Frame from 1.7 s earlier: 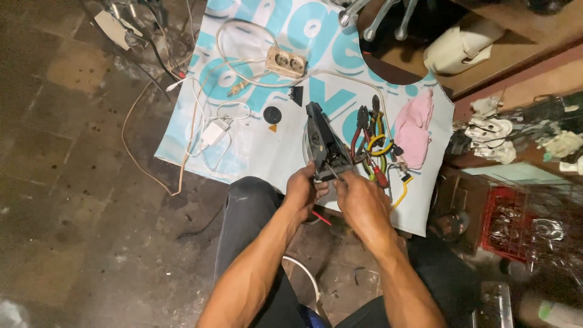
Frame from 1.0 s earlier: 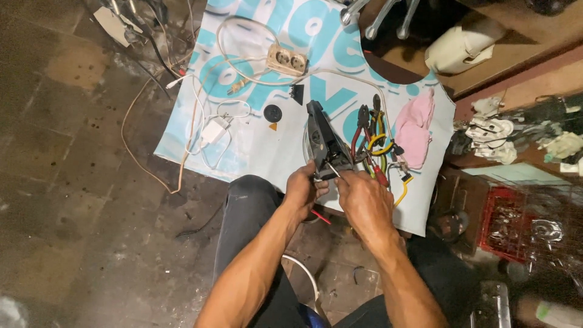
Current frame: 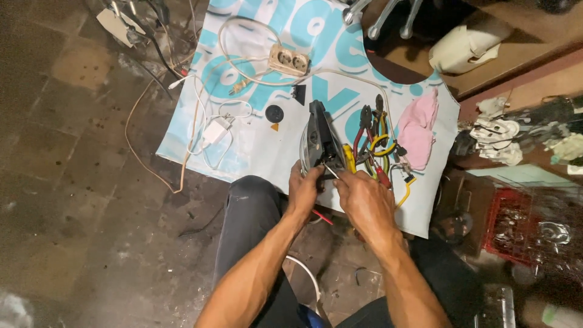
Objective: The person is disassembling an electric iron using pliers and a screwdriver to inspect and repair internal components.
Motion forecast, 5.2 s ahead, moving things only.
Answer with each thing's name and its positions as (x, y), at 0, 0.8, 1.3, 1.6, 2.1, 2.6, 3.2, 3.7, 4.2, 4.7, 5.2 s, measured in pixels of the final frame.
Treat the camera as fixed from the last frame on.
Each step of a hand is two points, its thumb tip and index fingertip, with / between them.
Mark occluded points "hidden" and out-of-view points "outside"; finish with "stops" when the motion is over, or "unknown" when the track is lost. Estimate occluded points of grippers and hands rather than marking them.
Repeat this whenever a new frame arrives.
black and silver electric iron: (322, 145) (321, 144) (322, 143) (322, 143) (320, 142) (322, 140) (324, 136) (335, 145) (331, 147) stops
long red-handled screwdriver: (338, 177) (342, 179) (328, 180) (327, 173) (322, 170) (358, 203) (359, 195) (363, 197) (368, 183) hidden hidden
left hand: (323, 164)/(308, 160) (317, 170)/(304, 159) (313, 171)/(301, 159) (318, 172)/(304, 157) (316, 170)/(305, 158) (315, 165)/(305, 154) (317, 157)/(304, 139) (323, 162)/(321, 153) (329, 164)/(327, 164) (330, 163)/(314, 164) (330, 165)/(305, 151)
right hand: (338, 182)/(337, 177) (336, 181)/(332, 174) (334, 182)/(322, 171) (332, 176)/(324, 171) (326, 174)/(330, 172) (351, 177)/(346, 176) (350, 173)/(351, 165) (354, 172)/(354, 166) (348, 169)/(349, 163) (351, 161)/(351, 155) (346, 159)/(342, 154)

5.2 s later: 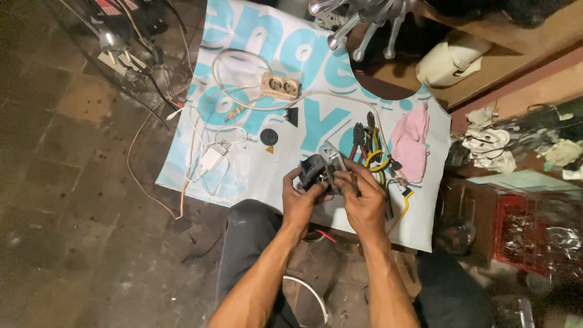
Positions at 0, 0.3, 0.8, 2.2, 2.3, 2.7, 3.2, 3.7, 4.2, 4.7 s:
left hand: (324, 184)/(300, 171) (323, 184)/(301, 171) (324, 183)/(301, 170) (330, 185)/(304, 174) (329, 187)/(303, 174) (320, 193)/(304, 174) (323, 183)/(314, 174) (326, 182)/(324, 187) stops
right hand: (338, 179)/(334, 174) (340, 176)/(336, 171) (339, 177)/(336, 172) (335, 204)/(335, 198) (334, 205)/(335, 199) (341, 210)/(344, 203) (342, 198)/(344, 198) (340, 195)/(342, 192) (339, 203)/(340, 199) (339, 198)/(341, 196)

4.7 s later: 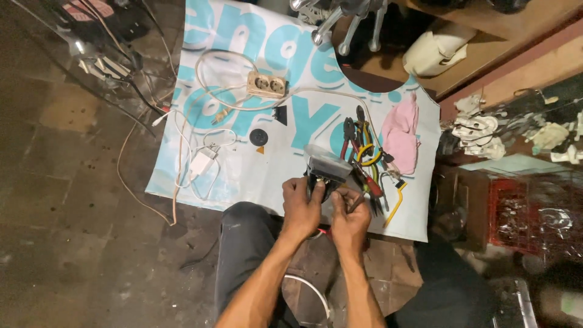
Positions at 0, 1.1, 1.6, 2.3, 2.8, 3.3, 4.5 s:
long red-handled screwdriver: (350, 210) (351, 206) (346, 199) (347, 193) (345, 196) (353, 204) (350, 206)
right hand: (335, 196)/(338, 194) (331, 191)/(334, 187) (325, 187)/(327, 184) (322, 187)/(326, 183) (322, 188)/(326, 187) (328, 188)/(341, 187) (334, 187)/(341, 189)

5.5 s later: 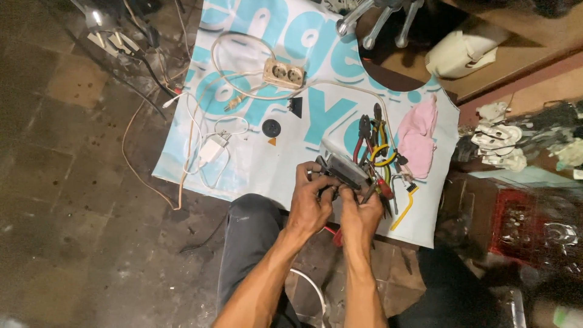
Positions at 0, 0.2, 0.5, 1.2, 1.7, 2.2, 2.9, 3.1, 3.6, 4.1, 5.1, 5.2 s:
long red-handled screwdriver: (361, 204) (361, 203) (361, 204) (362, 204) (364, 205) (363, 203) (363, 202) (362, 203) (360, 208) (359, 204) (380, 222) (381, 222)
left hand: (331, 188)/(338, 186) (331, 186)/(338, 186) (332, 185)/(323, 182) (337, 186)/(321, 168) (336, 186)/(322, 171) (338, 184)/(327, 175) (334, 185)/(323, 172) stops
right hand: (342, 187)/(347, 189) (342, 187)/(346, 189) (341, 187)/(345, 188) (342, 187)/(346, 188) (343, 186)/(349, 188) (346, 186)/(350, 187) (344, 185)/(349, 185) (344, 184)/(349, 186) (343, 189)/(347, 191) (358, 213)/(359, 204) (363, 207)/(362, 206) (362, 207)/(362, 206)

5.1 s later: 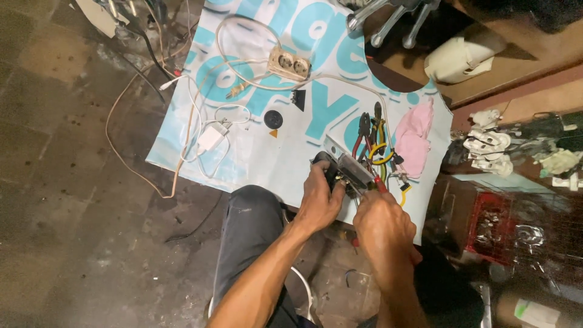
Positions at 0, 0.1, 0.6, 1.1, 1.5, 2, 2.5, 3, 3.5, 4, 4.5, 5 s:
long red-handled screwdriver: (383, 218) (383, 218) (383, 218) (386, 218) (389, 219) (397, 216) (394, 213) (395, 213) (392, 217) stops
right hand: (367, 203)/(364, 202) (366, 203)/(364, 202) (365, 202)/(364, 198) (369, 204)/(367, 197) (368, 204)/(368, 198) (368, 201)/(368, 202) (369, 197)/(369, 200) (369, 203)/(368, 196) (367, 199)/(368, 196) (366, 206)/(369, 205) (372, 207)/(377, 195) (377, 206)/(378, 205)

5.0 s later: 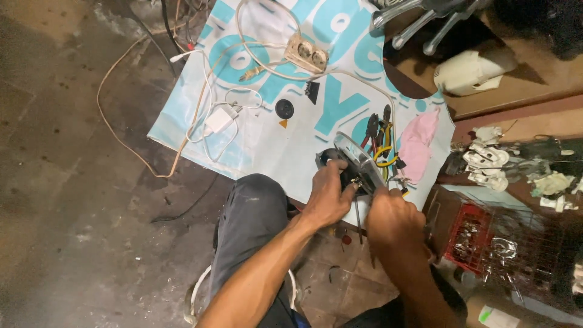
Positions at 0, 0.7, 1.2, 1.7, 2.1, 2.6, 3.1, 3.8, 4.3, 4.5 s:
long red-handled screwdriver: (395, 221) hidden hidden hidden hidden hidden hidden (398, 220) (397, 222) (379, 207)

